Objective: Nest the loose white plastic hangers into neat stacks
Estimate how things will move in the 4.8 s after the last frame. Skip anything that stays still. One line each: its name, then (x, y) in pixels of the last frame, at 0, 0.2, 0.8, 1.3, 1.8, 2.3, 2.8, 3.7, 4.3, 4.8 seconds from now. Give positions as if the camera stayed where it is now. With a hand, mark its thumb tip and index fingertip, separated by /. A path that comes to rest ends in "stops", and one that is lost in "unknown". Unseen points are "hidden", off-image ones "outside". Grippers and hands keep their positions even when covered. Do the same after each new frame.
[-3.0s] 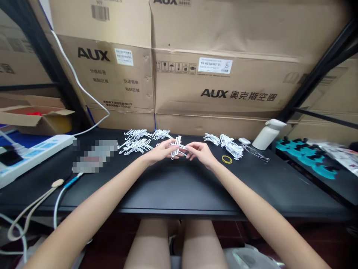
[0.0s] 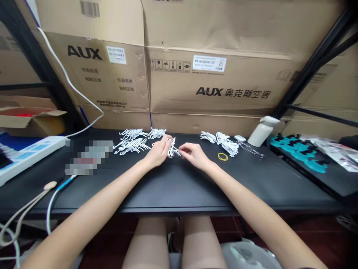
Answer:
stack of white plastic hangers: (168, 145) (168, 147) (169, 149) (172, 151) (171, 153) (170, 149) (161, 147) (166, 146) (167, 147) (168, 150)
left hand: (172, 141)/(174, 141) (171, 138)/(174, 139) (171, 139)/(174, 143) (174, 141)/(177, 144) (177, 141)/(179, 146) (175, 142)/(175, 148) (165, 137)/(166, 143) (169, 140)/(170, 146) (173, 140)/(174, 143) (173, 141)/(174, 145)
right hand: (179, 150)/(179, 153) (180, 149)/(180, 151) (177, 150)/(176, 152) (175, 153)/(174, 154) (173, 155)/(175, 156) (173, 153)/(172, 156) (183, 153)/(180, 154) (180, 154)/(180, 154) (178, 156)/(178, 157) (173, 158)/(173, 159)

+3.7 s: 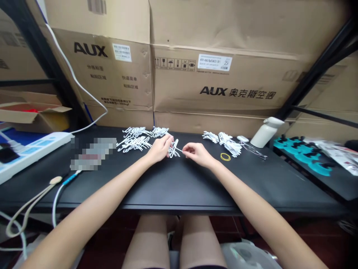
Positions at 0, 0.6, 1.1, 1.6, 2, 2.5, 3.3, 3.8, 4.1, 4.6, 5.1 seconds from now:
stack of white plastic hangers: (169, 145) (170, 146) (171, 149) (173, 150) (175, 149) (174, 148) (173, 150) (173, 147) (159, 136) (159, 142) (161, 143)
left hand: (173, 139)/(173, 145) (176, 140)/(177, 142) (177, 140)/(177, 144) (175, 135)/(180, 141) (175, 148)/(177, 146) (177, 145)/(180, 147) (180, 143)/(178, 148) (182, 145)/(177, 149) (167, 131)/(165, 136) (166, 136)/(163, 140) (170, 136)/(167, 140)
right hand: (183, 153)/(183, 154) (181, 156)/(180, 156) (177, 157)/(176, 158) (179, 155)/(179, 158) (181, 154)/(181, 157) (179, 155)/(179, 157) (177, 155)/(178, 160) (177, 156)/(178, 162) (177, 153)/(176, 153) (181, 154)/(179, 154) (182, 153)/(183, 155)

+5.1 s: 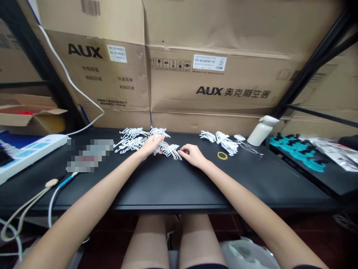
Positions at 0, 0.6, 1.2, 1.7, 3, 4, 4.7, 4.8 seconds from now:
stack of white plastic hangers: (158, 143) (161, 142) (163, 144) (163, 142) (162, 142) (162, 142) (164, 144) (166, 145)
white plastic hanger: (176, 151) (181, 151) (180, 141) (178, 142) (173, 144) (175, 142) (170, 146) (170, 145)
right hand: (179, 153)/(180, 155) (189, 156)/(188, 157) (187, 144)/(186, 146) (184, 145)/(184, 147) (178, 149)/(178, 151) (181, 146)/(181, 149) (176, 150)/(175, 151) (176, 151)/(175, 152)

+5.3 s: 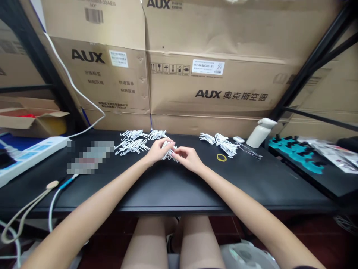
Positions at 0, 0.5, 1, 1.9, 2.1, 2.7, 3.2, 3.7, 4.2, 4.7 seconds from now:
stack of white plastic hangers: (166, 148) (168, 151) (169, 152) (170, 153) (171, 153) (172, 155) (173, 154) (162, 144) (164, 150) (165, 147)
white plastic hanger: hidden hidden hidden hidden hidden hidden hidden hidden (177, 152) (187, 140)
left hand: (176, 143)/(175, 146) (177, 142)/(176, 146) (176, 142)/(177, 144) (175, 139)/(178, 148) (174, 143)/(179, 147) (179, 147)/(180, 148) (180, 147)/(181, 147) (170, 138)/(170, 137) (173, 146)/(173, 146) (173, 143)/(172, 142)
right hand: (172, 155)/(172, 157) (174, 156)/(173, 161) (173, 157)/(175, 163) (172, 157)/(175, 161) (174, 156)/(177, 162) (175, 157)/(178, 160) (175, 157)/(176, 157) (180, 148)/(181, 153) (184, 155)/(183, 157) (193, 146)/(193, 147)

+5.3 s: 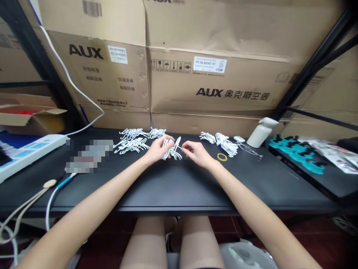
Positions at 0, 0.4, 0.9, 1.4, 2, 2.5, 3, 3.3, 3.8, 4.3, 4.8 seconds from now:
stack of white plastic hangers: (167, 148) (168, 149) (169, 148) (158, 142) (162, 143) (166, 146) (166, 147) (167, 148) (170, 149) (171, 150) (171, 152)
white plastic hanger: hidden hidden hidden (172, 152) (189, 143) (176, 144) (172, 148) (172, 148) hidden hidden hidden
left hand: (175, 143)/(175, 141) (176, 143)/(175, 141) (178, 145)/(176, 141) (165, 134)/(165, 133) (168, 136)/(167, 134) (174, 142)/(174, 138) (173, 142)/(172, 137) unknown
right hand: (182, 149)/(183, 151) (179, 153)/(180, 156) (178, 153)/(174, 155) (179, 155)/(178, 155) (198, 147)/(194, 149) (185, 148)/(183, 149) (182, 152)/(179, 155) (180, 150)/(178, 153) (175, 155)/(174, 156) (176, 156)/(176, 157) (174, 158)/(174, 155)

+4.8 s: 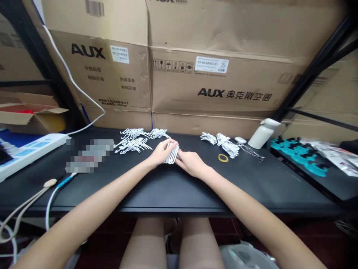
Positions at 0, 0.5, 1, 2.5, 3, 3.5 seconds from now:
stack of white plastic hangers: (172, 152) (172, 152) (172, 153) (159, 142) (162, 143) (163, 144)
white plastic hanger: hidden hidden hidden (170, 151) (181, 152) (189, 141)
left hand: (179, 143)/(179, 146) (177, 140)/(179, 144) (178, 142)/(179, 145) (167, 134)/(164, 134) (168, 135)/(165, 135) (169, 137)/(167, 135)
right hand: (175, 158)/(175, 156) (176, 156)/(178, 158) (176, 156)/(176, 156) (182, 155)/(180, 156) (193, 154)/(191, 155) (196, 144)/(194, 145)

